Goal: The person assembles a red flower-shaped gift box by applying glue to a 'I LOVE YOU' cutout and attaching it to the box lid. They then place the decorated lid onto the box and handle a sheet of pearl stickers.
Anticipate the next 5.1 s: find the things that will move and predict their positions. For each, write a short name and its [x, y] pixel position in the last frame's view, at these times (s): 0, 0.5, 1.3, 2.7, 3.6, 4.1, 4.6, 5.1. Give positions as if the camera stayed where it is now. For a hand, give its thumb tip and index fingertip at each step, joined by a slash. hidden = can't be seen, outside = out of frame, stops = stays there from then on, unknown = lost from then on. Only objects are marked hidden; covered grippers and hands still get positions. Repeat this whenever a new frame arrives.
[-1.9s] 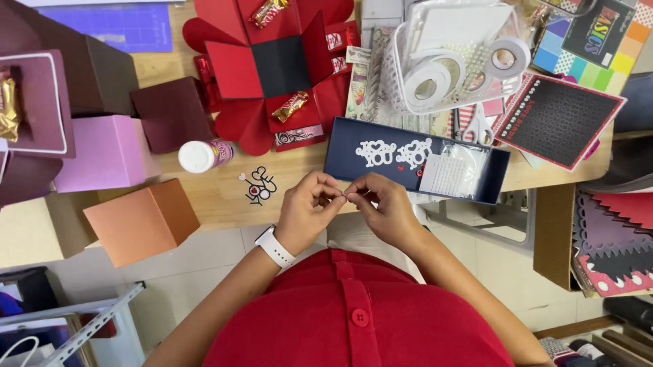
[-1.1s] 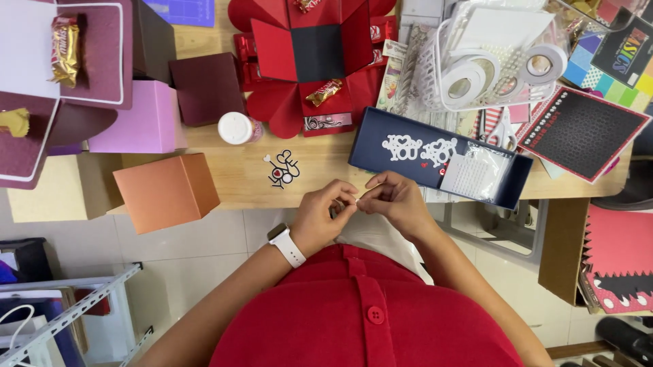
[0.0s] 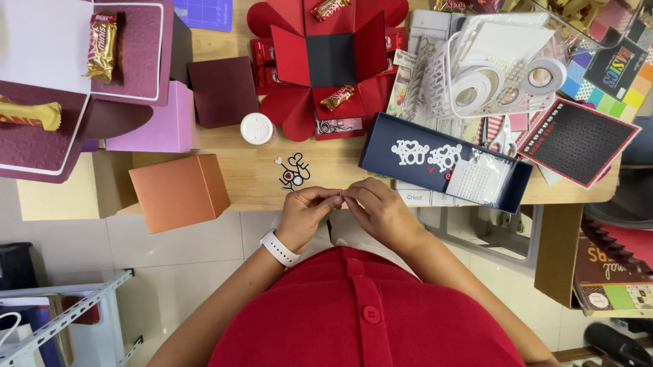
purple glue bottle with white base: [258, 129] [258, 129] [258, 129] [304, 101] [301, 145] [313, 132] [257, 117] [258, 130]
tiny red paper heart: [342, 194] [336, 189] [272, 188] [273, 184] [272, 185] [274, 187] [267, 202] [269, 202]
left hand: [342, 198]/[343, 189] [338, 195]/[337, 187] [273, 192]/[273, 184] [275, 189]/[273, 179] [272, 191]/[271, 179] [276, 194]/[274, 185] [269, 207]/[262, 201] [270, 203]/[264, 201]
right hand: [347, 196]/[345, 195] [341, 191]/[340, 192] [335, 151]/[329, 147] [284, 142]/[293, 105] [288, 165]/[292, 143] [297, 154]/[308, 127] [249, 135]/[266, 115] [256, 153]/[257, 122]

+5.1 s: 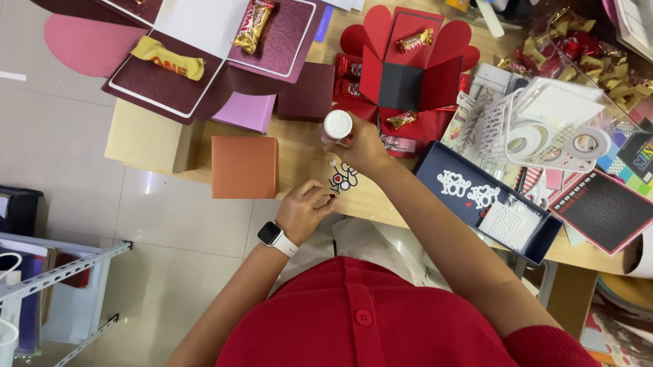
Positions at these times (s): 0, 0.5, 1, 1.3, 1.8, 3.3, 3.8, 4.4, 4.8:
tiny red paper heart: [334, 195] [344, 193] [351, 180] [347, 184] [347, 187] [346, 187] [351, 186] [357, 185] [357, 185]
tiny red paper heart: [468, 205] [468, 205] [468, 205] [468, 205] [468, 205] [468, 205] [468, 205] [474, 205] [400, 197]
left hand: [334, 195]/[329, 192] [349, 205]/[338, 195] [347, 210]/[339, 192] [345, 217]/[340, 193] [347, 218]/[343, 192] [350, 221]/[345, 194] [381, 214]/[384, 194] [412, 210]/[412, 204] [400, 196]/[398, 192]
right hand: [326, 149]/[335, 122] [350, 196]/[351, 194] [352, 179]/[355, 177] [345, 183]/[351, 180] [348, 186]/[352, 183] [349, 185]/[355, 179] [481, 200]/[479, 196] [476, 204]/[479, 202] [405, 199]/[409, 200]

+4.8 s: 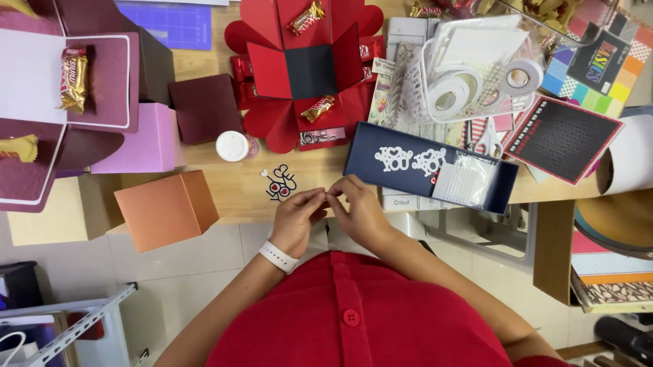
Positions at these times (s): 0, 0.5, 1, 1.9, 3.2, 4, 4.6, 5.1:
tiny red paper heart: [326, 194] [327, 190] [339, 186] [341, 184] [334, 188] [324, 190] stops
left hand: [323, 194]/[323, 189] [324, 189]/[326, 183] [337, 185]/[341, 179] [335, 185]/[341, 178] [331, 191]/[333, 185] [322, 191]/[324, 186] [321, 192]/[323, 190] [323, 193]/[323, 192]
right hand: [329, 196]/[332, 197] [459, 172]/[455, 165] [456, 176]/[455, 175] [347, 186]/[348, 188] [336, 192]/[340, 195] [327, 192]/[329, 191] [322, 196]/[328, 199] [323, 199]/[329, 200]

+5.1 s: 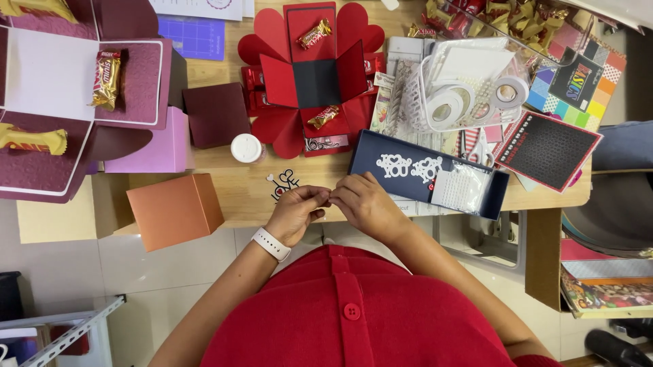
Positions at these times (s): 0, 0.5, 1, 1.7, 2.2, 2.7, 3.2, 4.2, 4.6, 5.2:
tiny red paper heart: [331, 195] [332, 197] [334, 198] [335, 197] [335, 195] [336, 195] [334, 194] [335, 195] [327, 193] [282, 199]
left hand: [329, 194]/[329, 193] [330, 195]/[331, 192] [330, 197]/[332, 194] [333, 197]/[334, 193] [334, 193]/[334, 191] [334, 193]/[335, 190] [331, 191]/[332, 188] [333, 191]/[334, 189] [325, 190]/[327, 187] [281, 198]/[282, 195]
right hand: [331, 197]/[337, 198] [335, 198]/[338, 199] [336, 200]/[339, 201] [337, 196]/[340, 200] [341, 193]/[343, 199] [343, 192]/[341, 195] [340, 191]/[341, 195] [337, 196]/[342, 199] [339, 195]/[338, 195] [330, 170]/[330, 171]

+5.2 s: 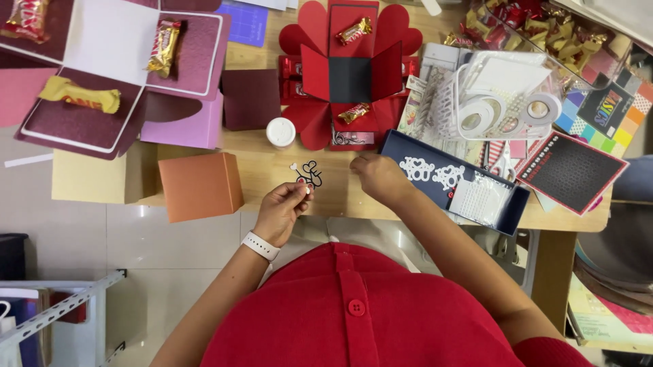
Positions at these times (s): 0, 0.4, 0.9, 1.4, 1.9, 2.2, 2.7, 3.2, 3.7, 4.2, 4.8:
purple glue bottle with white base: [281, 133] [281, 133] [281, 133] [284, 134] [298, 132] [306, 136] [303, 149] [305, 151] [312, 121] [291, 124] [288, 134]
tiny red paper heart: [307, 190] [288, 195] [281, 194] [278, 184] [282, 181] [280, 184] [280, 186] [282, 187] [282, 189] [278, 196] [289, 190]
left hand: [305, 188]/[307, 185] [286, 193]/[287, 190] [279, 192]/[280, 190] [278, 179]/[280, 178] [278, 180]/[280, 179] [275, 183]/[276, 180] [277, 184]/[278, 181] [279, 185]/[280, 182] [278, 187]/[280, 184] [274, 195]/[275, 193] [287, 188]/[286, 189]
right hand: [354, 168]/[354, 169] [349, 171]/[357, 174] [316, 157]/[303, 141] [275, 155]/[285, 128] [285, 157]/[294, 132] [289, 165]/[297, 128] [288, 169]/[291, 147] [290, 172]/[292, 150] [296, 141]/[308, 120] [282, 143]/[295, 125] [292, 194]/[293, 192]

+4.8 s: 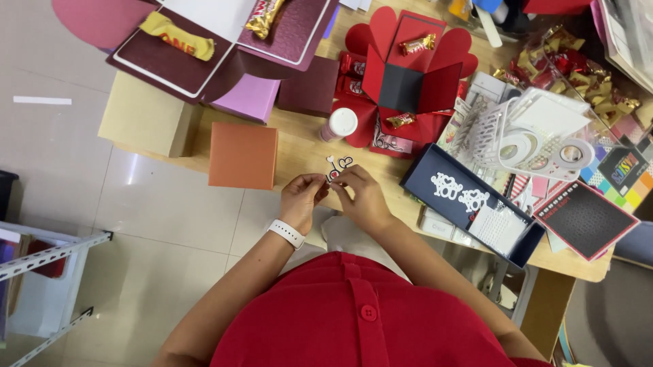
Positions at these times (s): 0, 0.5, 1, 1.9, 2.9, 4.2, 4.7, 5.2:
black 'I LOVE YOU' cutout: [338, 169] [338, 169] [338, 169] [338, 169] [338, 169] [338, 169] [351, 173] [371, 146]
tiny red paper heart: [328, 179] [352, 166] [351, 169] [340, 158] [339, 158] hidden hidden hidden
navy blue tray: [474, 205] [474, 205] [474, 205] [474, 205] [474, 205] [474, 205] [500, 211] [517, 210]
left hand: [324, 177]/[323, 178] [335, 183]/[334, 173] [332, 191]/[339, 179] [329, 195]/[334, 172] [333, 193]/[334, 171] [351, 192]/[344, 157] [377, 181]/[362, 153] [400, 118]/[379, 122]
right hand: [332, 183]/[333, 181] [354, 163]/[355, 165] [355, 168]/[355, 167] [342, 155]/[342, 154] [339, 157]/[343, 154] [441, 217]/[451, 201] [472, 228]/[473, 225] [433, 190]/[432, 182]

